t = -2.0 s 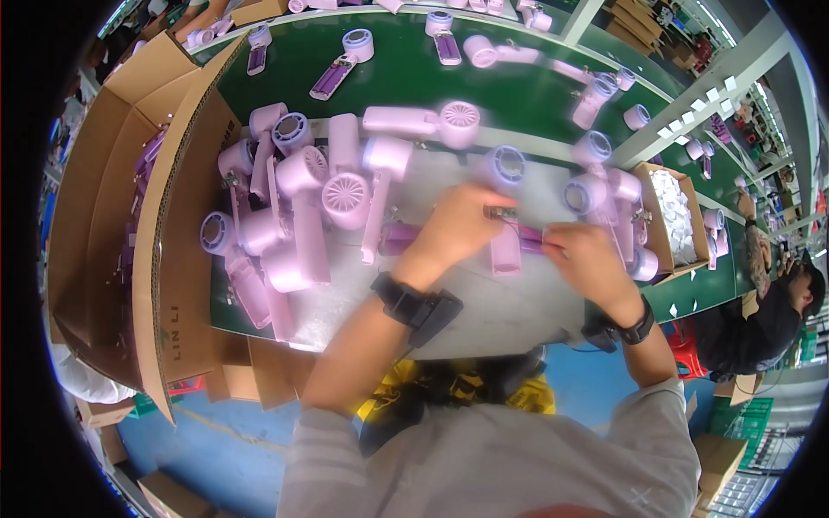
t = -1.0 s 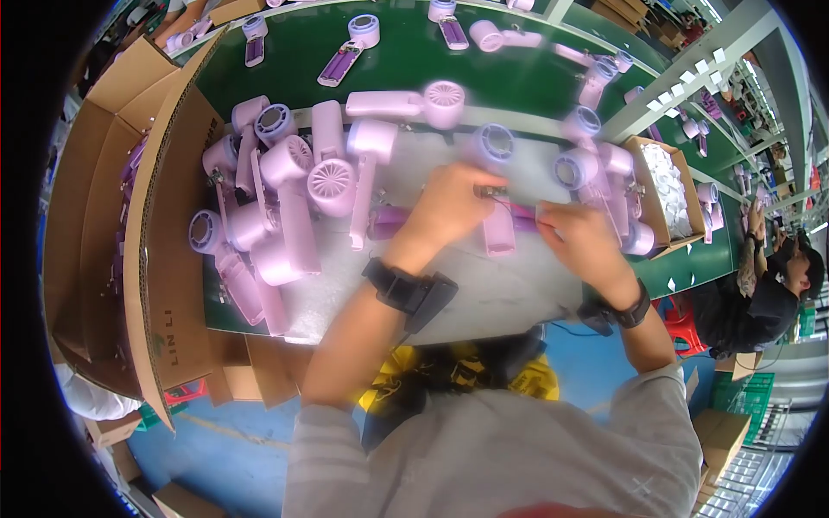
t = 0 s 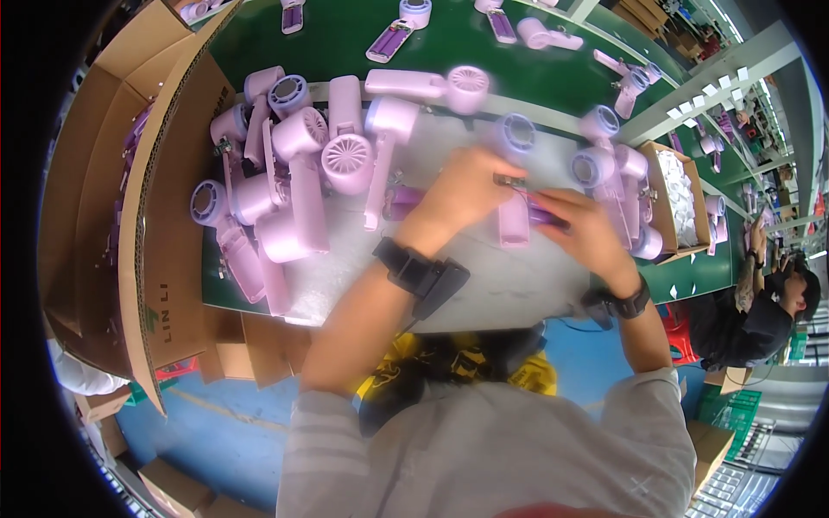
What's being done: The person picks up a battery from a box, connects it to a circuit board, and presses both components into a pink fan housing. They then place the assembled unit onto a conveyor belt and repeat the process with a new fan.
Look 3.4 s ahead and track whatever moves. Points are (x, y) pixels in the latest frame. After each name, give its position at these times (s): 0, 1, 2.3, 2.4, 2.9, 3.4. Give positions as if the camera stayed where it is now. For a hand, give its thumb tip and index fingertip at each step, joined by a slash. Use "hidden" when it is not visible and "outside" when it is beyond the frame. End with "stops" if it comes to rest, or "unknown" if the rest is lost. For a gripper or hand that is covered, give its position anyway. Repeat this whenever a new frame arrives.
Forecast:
purple battery pack: (547, 215) (562, 221) (518, 222) (518, 221) (518, 223) (517, 228)
left hand: (505, 191)/(518, 170) (514, 192)/(524, 171) (507, 187)/(522, 174) (507, 187)/(523, 173) (512, 188)/(526, 174) (522, 207)/(531, 174)
right hand: (543, 233)/(535, 192) (574, 267)/(544, 184) (522, 254)/(522, 211) (522, 253)/(523, 211) (519, 249)/(531, 216) (517, 252)/(533, 215)

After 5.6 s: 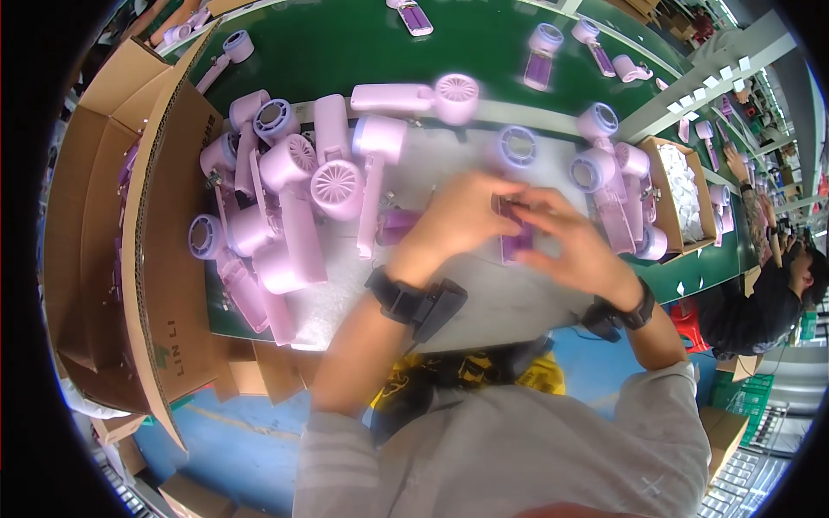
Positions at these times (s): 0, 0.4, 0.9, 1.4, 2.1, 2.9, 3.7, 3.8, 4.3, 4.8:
pink fan housing with blue rim: (516, 194) (590, 49) stops
purple battery pack: (516, 236) (592, 64) stops
bunch of pink fan housings: hidden hidden (676, 97) (676, 97) (657, 73) hidden (744, 175) (681, 179) (545, 144) (535, 133)
left hand: (514, 229)/(524, 184) (492, 201)/(492, 165) (467, 211)/(470, 199) (417, 226)/(411, 225) (409, 241)/(397, 246) (437, 232)/(430, 234) (572, 204)/(565, 199) (605, 202)/(606, 198) (556, 165)/(570, 170) (551, 161)/(548, 147)
right hand: (522, 252)/(521, 215) (527, 145)/(530, 106) (726, 128)/(734, 125) (658, 118)/(662, 117) (650, 76)/(652, 72) (641, 75)/(637, 71) (727, 164)/(713, 155) (677, 161)/(666, 143) (521, 121)/(514, 111) (526, 122)/(528, 112)

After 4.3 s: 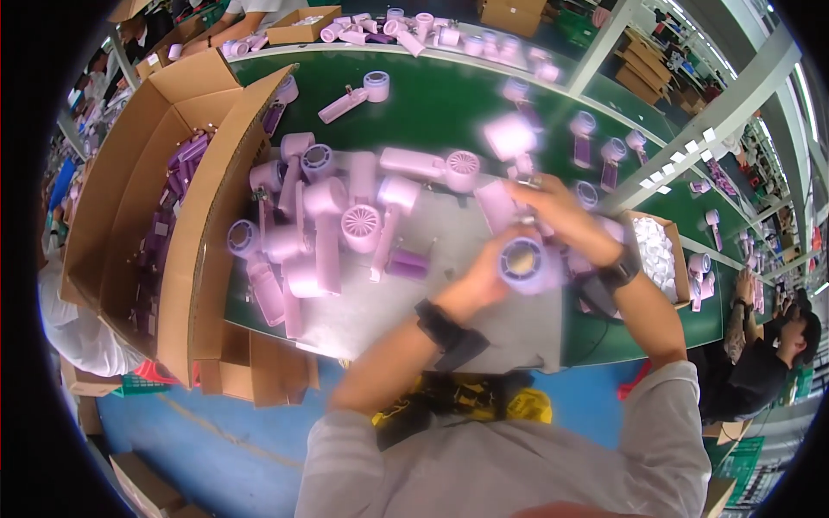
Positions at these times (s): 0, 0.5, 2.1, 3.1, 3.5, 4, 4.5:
left hand: (533, 229)/(545, 235) (532, 227)/(533, 216) (549, 274)/(542, 252) (526, 277)/(529, 258) (522, 276)/(524, 257) (517, 271)/(514, 254) (501, 259)/(497, 243)
right hand: (510, 191)/(509, 183) (513, 192)/(519, 184) (567, 23)/(563, 21) (519, 19)/(516, 21) (519, 24)/(517, 27) (520, 25)/(519, 27) (443, 20)/(447, 20)

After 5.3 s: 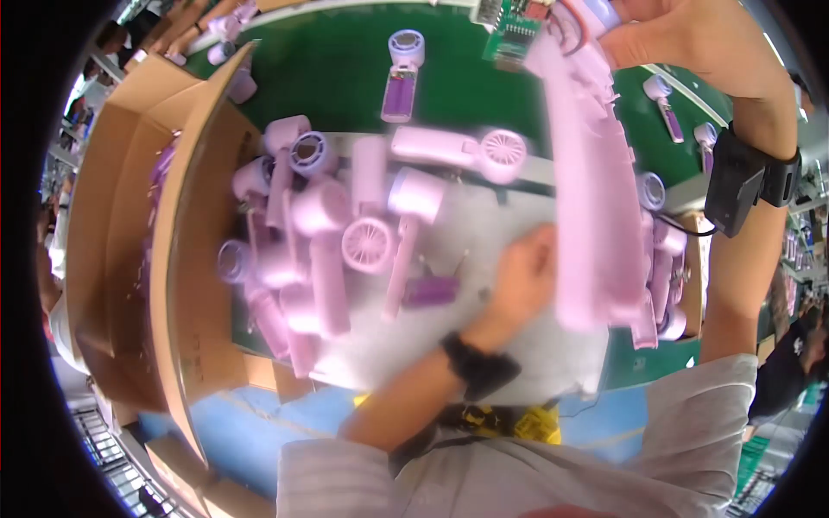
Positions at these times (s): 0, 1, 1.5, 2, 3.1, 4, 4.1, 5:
pink fan housing with blue rim: (580, 110) (558, 260) (558, 226) (535, 224) (530, 227) (552, 229) (550, 230) (515, 224)
purple battery pack: (430, 290) (430, 290) (441, 260) (569, 238) (574, 237) (576, 246) (575, 246) (533, 262)
left hand: (562, 245)/(563, 242) (554, 255)/(559, 219) (541, 250)/(549, 218) (533, 235)/(529, 221) (497, 227)/(514, 223) (544, 227)/(541, 215) (539, 230)/(536, 217) (493, 234)/(494, 223)
right hand: (594, 65)/(536, 7) (529, 237)/(525, 210) (445, 257)/(454, 223) (542, 209)/(563, 190) (544, 216)/(551, 211) (558, 229)/(569, 220) (553, 232)/(565, 222) (509, 252)/(515, 241)

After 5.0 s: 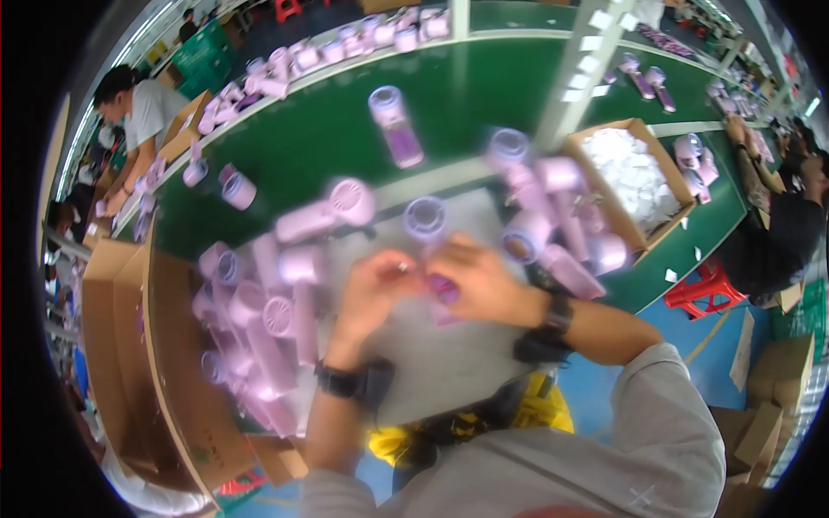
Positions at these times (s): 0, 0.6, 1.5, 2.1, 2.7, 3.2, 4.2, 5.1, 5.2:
purple battery pack: (443, 287) (430, 285) (463, 269) (458, 279) (471, 274) (471, 271) (469, 267) (472, 278) (472, 277)
left hand: (418, 278)/(414, 268) (409, 277)/(404, 265) (427, 267)/(433, 268) (427, 271)/(435, 266) (427, 282)/(431, 253) (427, 280)/(424, 254) (436, 272)/(438, 237) (434, 273)/(441, 253) (434, 272)/(440, 252)
right hand: (440, 286)/(435, 275) (434, 287)/(426, 271) (445, 269)/(442, 258) (440, 284)/(439, 274) (455, 282)/(450, 276) (455, 278)/(450, 273) (450, 270)/(442, 244) stops

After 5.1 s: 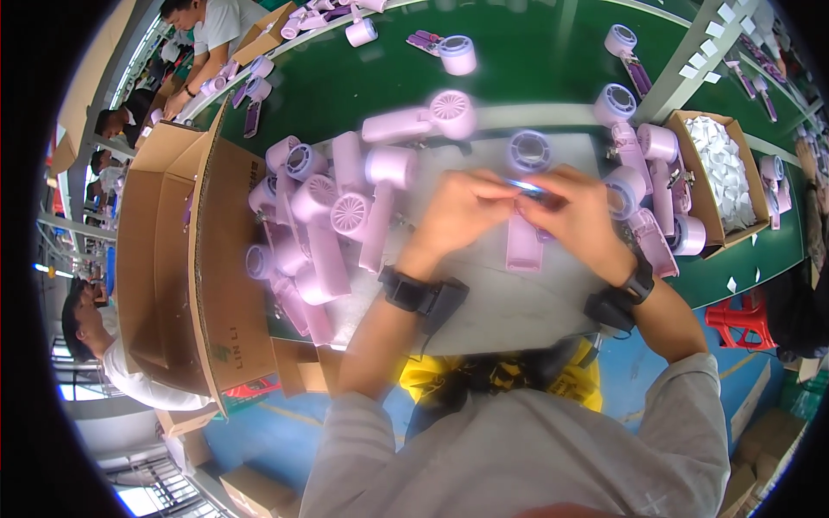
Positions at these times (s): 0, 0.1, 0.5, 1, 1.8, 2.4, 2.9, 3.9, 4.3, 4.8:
pink fan housing with blue rim: (526, 201) (526, 200) (529, 200) (532, 201) (533, 199) (554, 198) (557, 197) stops
purple battery pack: (548, 220) (548, 220) (550, 229) (555, 232) (555, 231) (579, 226) (583, 226) (587, 224) stops
left hand: (509, 207)/(520, 189) (509, 206)/(520, 188) (518, 218)/(529, 185) (519, 221)/(535, 184) (518, 200)/(539, 180) (549, 210)/(565, 197) (549, 212)/(568, 192) stops
right hand: (525, 204)/(525, 179) (526, 204)/(526, 180) (538, 200)/(538, 184) (539, 204)/(541, 192) (541, 198)/(541, 185) (593, 233)/(594, 220) (597, 238)/(600, 232) (602, 236)/(603, 227) (681, 208)/(682, 194) (584, 248)/(578, 210)

